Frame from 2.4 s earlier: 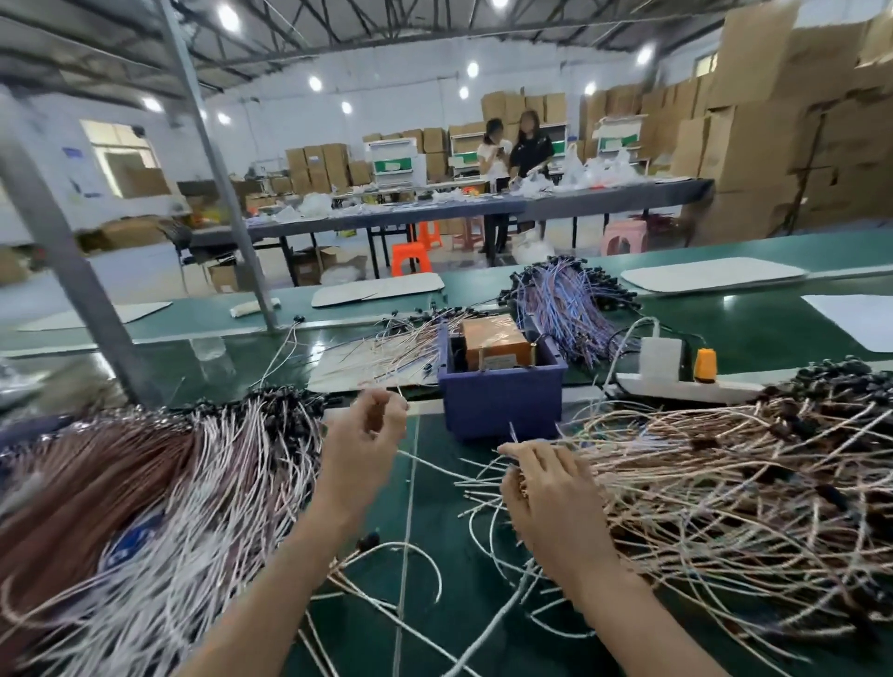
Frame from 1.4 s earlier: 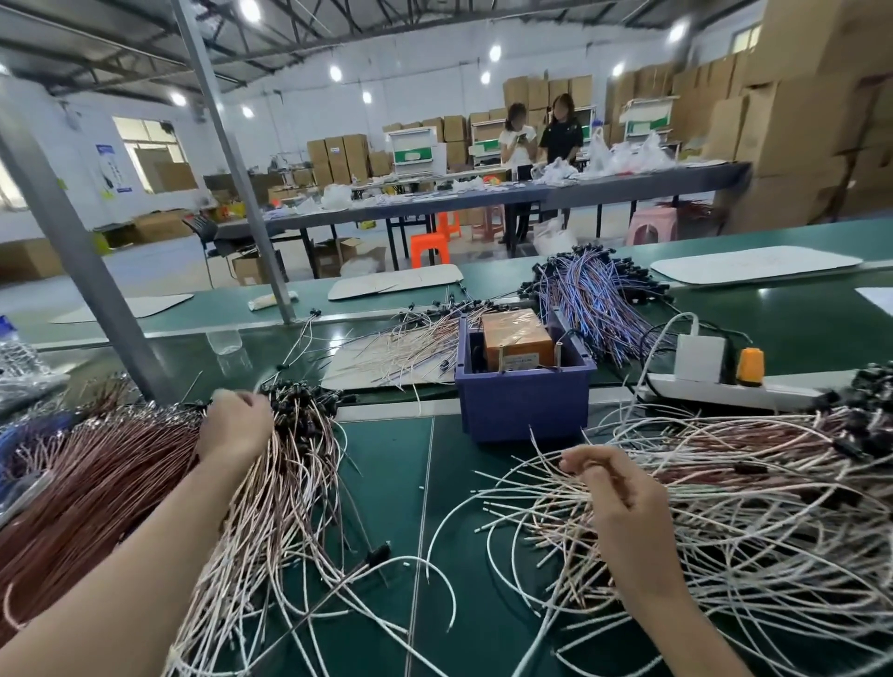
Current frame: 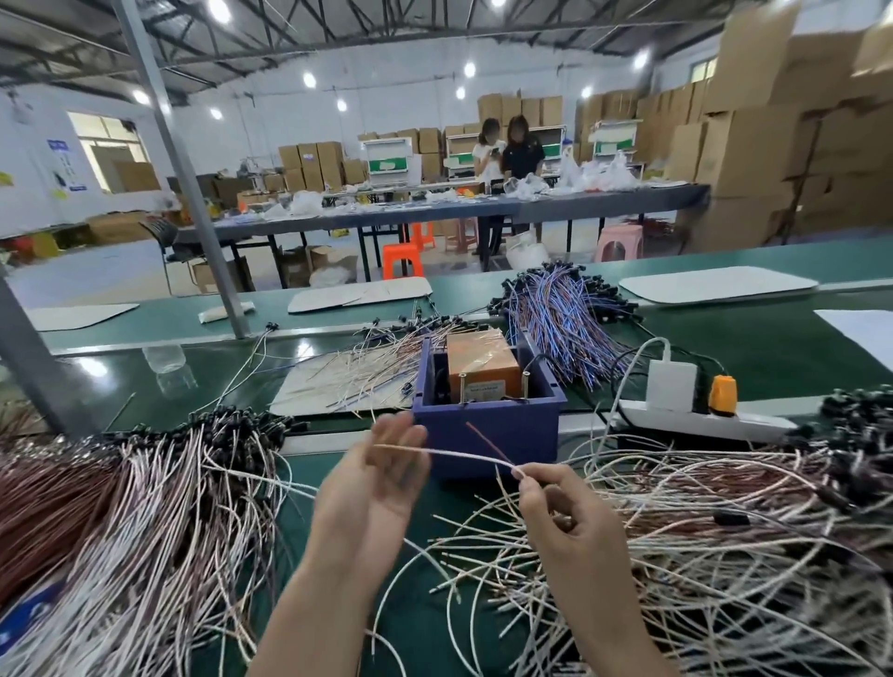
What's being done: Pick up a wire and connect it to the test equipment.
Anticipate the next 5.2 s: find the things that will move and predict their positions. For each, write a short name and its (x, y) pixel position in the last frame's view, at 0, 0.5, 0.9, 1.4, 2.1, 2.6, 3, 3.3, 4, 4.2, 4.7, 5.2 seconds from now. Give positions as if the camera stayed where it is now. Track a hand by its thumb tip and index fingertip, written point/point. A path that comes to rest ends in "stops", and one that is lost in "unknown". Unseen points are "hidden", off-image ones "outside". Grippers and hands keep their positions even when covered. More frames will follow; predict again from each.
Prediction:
white and brown wire with black socket: (467, 456) (510, 466) (518, 458) (511, 449) stops
left hand: (372, 432)/(399, 420) (451, 447)/(467, 435) (462, 441)/(472, 432) (453, 434)/(465, 424) (452, 438)/(464, 425) (456, 442)/(468, 425) (457, 441)/(469, 427) (456, 441)/(470, 430) (446, 438)/(461, 433) stops
right hand: (522, 483)/(508, 475) (538, 464)/(525, 453) (545, 449)/(551, 428) (539, 445)/(540, 419) (535, 438)/(533, 412) (532, 441)/(530, 414) stops

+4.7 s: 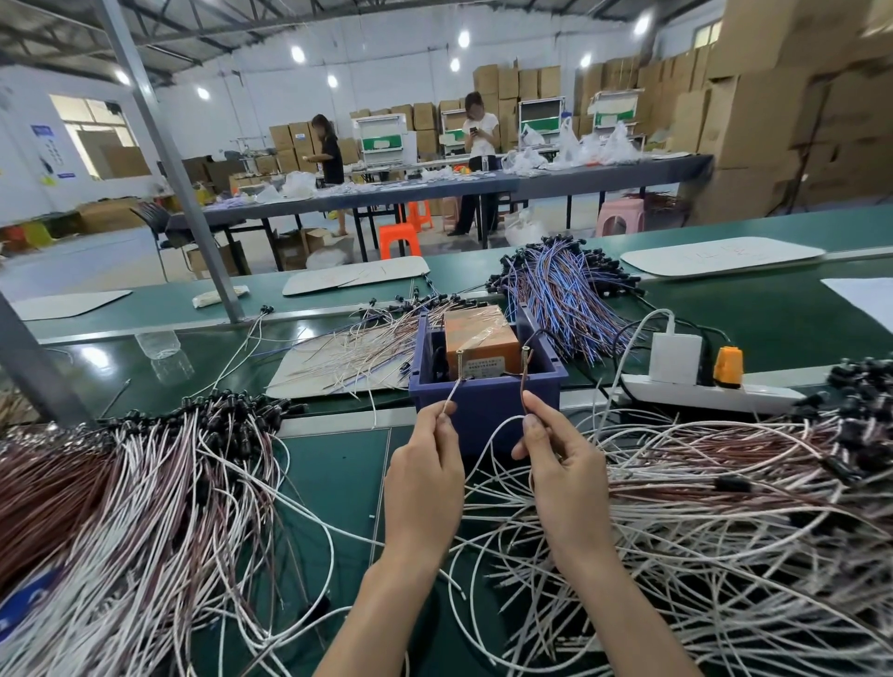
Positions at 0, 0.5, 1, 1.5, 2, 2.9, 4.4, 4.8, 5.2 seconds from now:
white and brown wire with black socket: (504, 424) (506, 425) (515, 479) (431, 418) hidden hidden hidden hidden hidden
white and brown wire with black socket: hidden hidden hidden hidden hidden hidden (483, 474) (495, 456) (511, 451)
white and brown wire with black socket: hidden hidden hidden hidden hidden hidden (429, 531) (242, 509) hidden
left hand: (443, 416)/(459, 409) (445, 419)/(460, 410) (498, 431)/(463, 363) (358, 421)/(369, 414) (382, 242)/(337, 216) (201, 436)/(179, 399) (453, 464)/(461, 455) (245, 422)/(217, 408) (451, 469)/(467, 497)
right hand: (529, 417)/(522, 390) (530, 419)/(525, 390) (577, 393)/(524, 397) (585, 351)/(520, 358) (510, 427)/(478, 422) (502, 441)/(462, 445) (479, 469)/(460, 448) (542, 449)/(522, 433) (557, 443)/(542, 424)

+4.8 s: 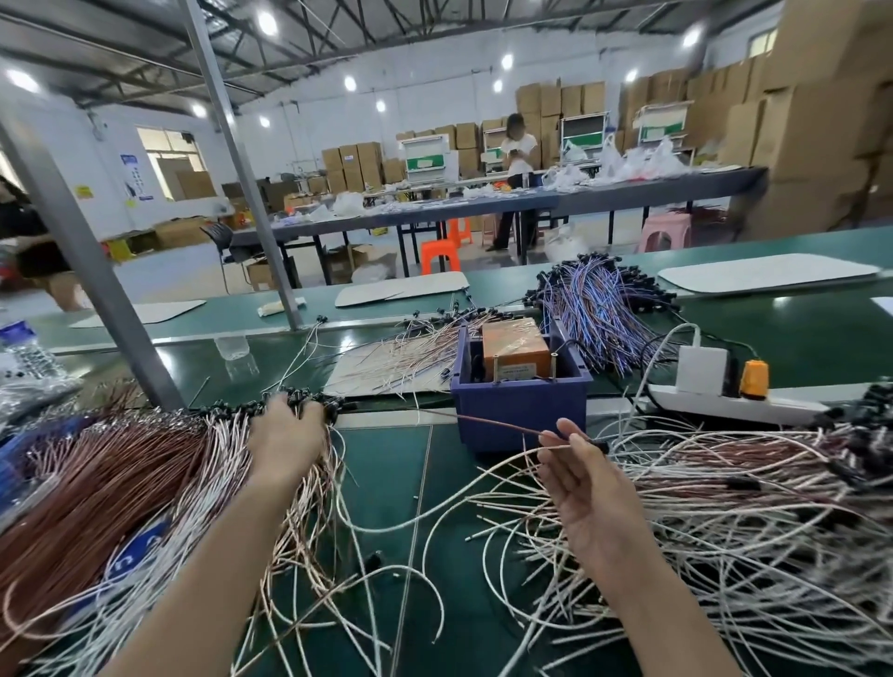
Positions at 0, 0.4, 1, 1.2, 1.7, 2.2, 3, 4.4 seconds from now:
white and brown wire with black socket: (523, 447) (537, 440) (517, 455) (533, 435) (508, 448) (498, 448) (544, 453) (545, 455)
left hand: (315, 409)/(291, 397) (485, 452)/(498, 479) (378, 383)/(390, 364) (435, 412)/(459, 412) (477, 426)/(486, 418) (484, 432)/(494, 428) (446, 439)/(443, 411) (447, 432)/(442, 404)
right hand: (565, 442)/(548, 428) (577, 435)/(564, 418) (580, 438)/(568, 422) (566, 444)/(556, 426) (515, 473)/(504, 457) (508, 478)/(496, 451) (535, 482)/(536, 439) (537, 480)/(536, 436)

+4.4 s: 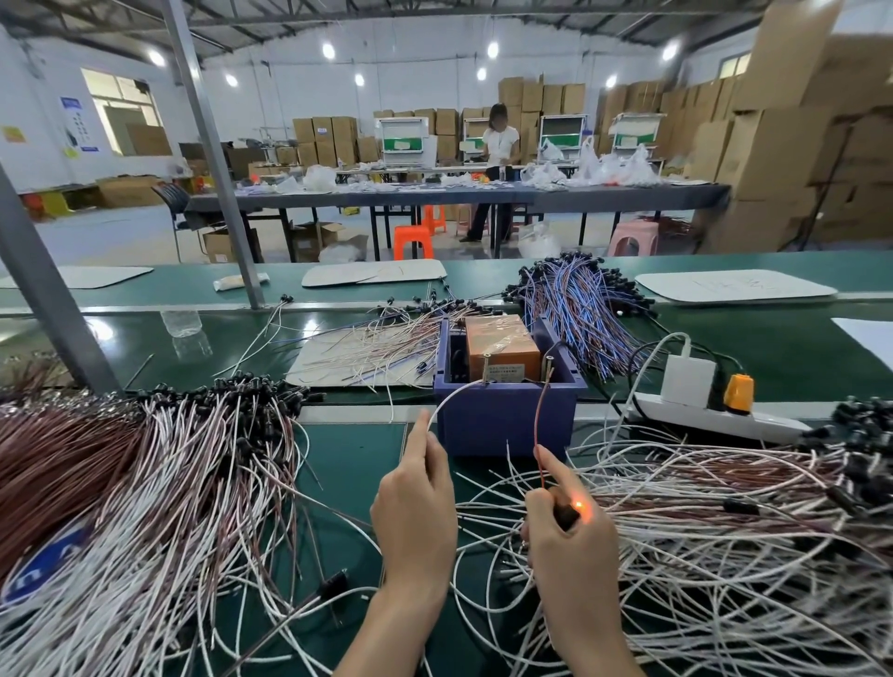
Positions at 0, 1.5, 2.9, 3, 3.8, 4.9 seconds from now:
white and brown wire with black socket: (539, 468) (651, 494) hidden hidden hidden hidden
white and brown wire with black socket: hidden hidden (358, 495) (373, 410) (478, 504) (499, 483)
left hand: (431, 437)/(426, 405) (400, 438)/(426, 446) (314, 475)/(323, 467) (307, 408)/(311, 399) (463, 514)/(475, 530) (455, 454)/(463, 438)
right hand: (528, 495)/(531, 447) (755, 408)/(744, 403) (563, 527)/(550, 499) (565, 523)/(554, 495) (575, 415)/(535, 403) (569, 440)/(554, 433)

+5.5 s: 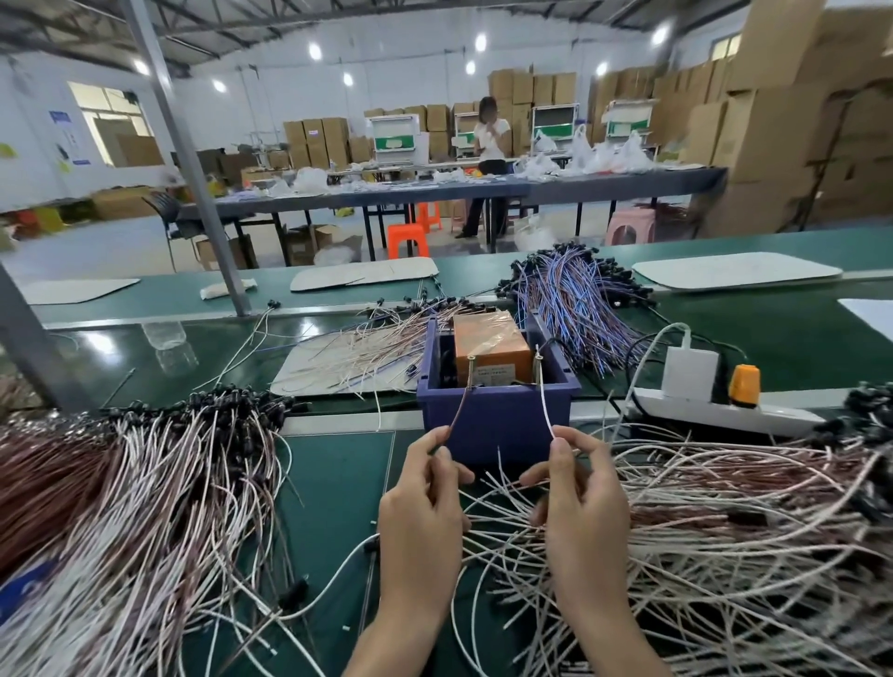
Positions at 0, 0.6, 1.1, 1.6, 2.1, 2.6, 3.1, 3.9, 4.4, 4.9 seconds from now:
right hand: (559, 440)/(547, 434) (555, 448)/(543, 444) (548, 460)/(537, 452) (583, 467)/(570, 456) (566, 467)/(548, 452) (558, 463)/(538, 448) (559, 461)/(542, 442) (564, 447)/(544, 433) stops

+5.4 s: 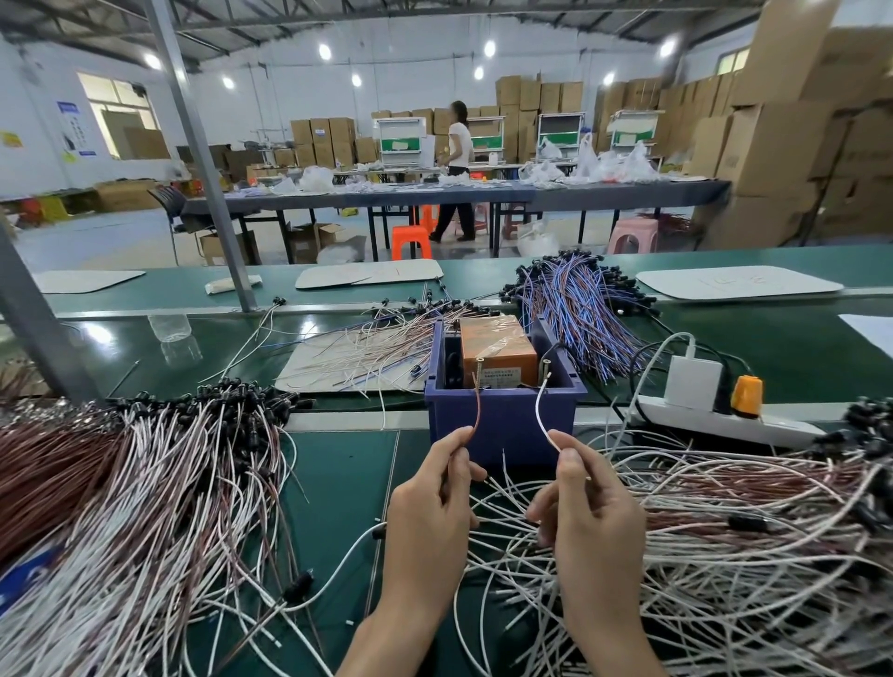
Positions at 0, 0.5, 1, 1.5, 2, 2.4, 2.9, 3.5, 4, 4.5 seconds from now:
white and brown wire with black socket: (497, 496) (499, 495) (520, 451) (548, 451) (648, 470) (665, 524) (559, 403) (301, 209) (290, 229) hidden
left hand: (464, 454)/(475, 425) (463, 456)/(476, 427) (504, 476)/(510, 476) (561, 520)/(556, 481) (602, 577)/(590, 531) (582, 552)/(569, 539) (424, 452)/(433, 444) (278, 195)/(307, 204) (265, 186)/(290, 185) (413, 290)/(403, 296)
right hand: (566, 452)/(546, 436) (566, 451)/(547, 433) (527, 461)/(492, 457) (552, 447)/(519, 452) (662, 424)/(633, 427) (776, 426)/(776, 432) (661, 424)/(635, 402) (550, 466)/(528, 446) (545, 469)/(522, 451) (547, 471)/(529, 448)

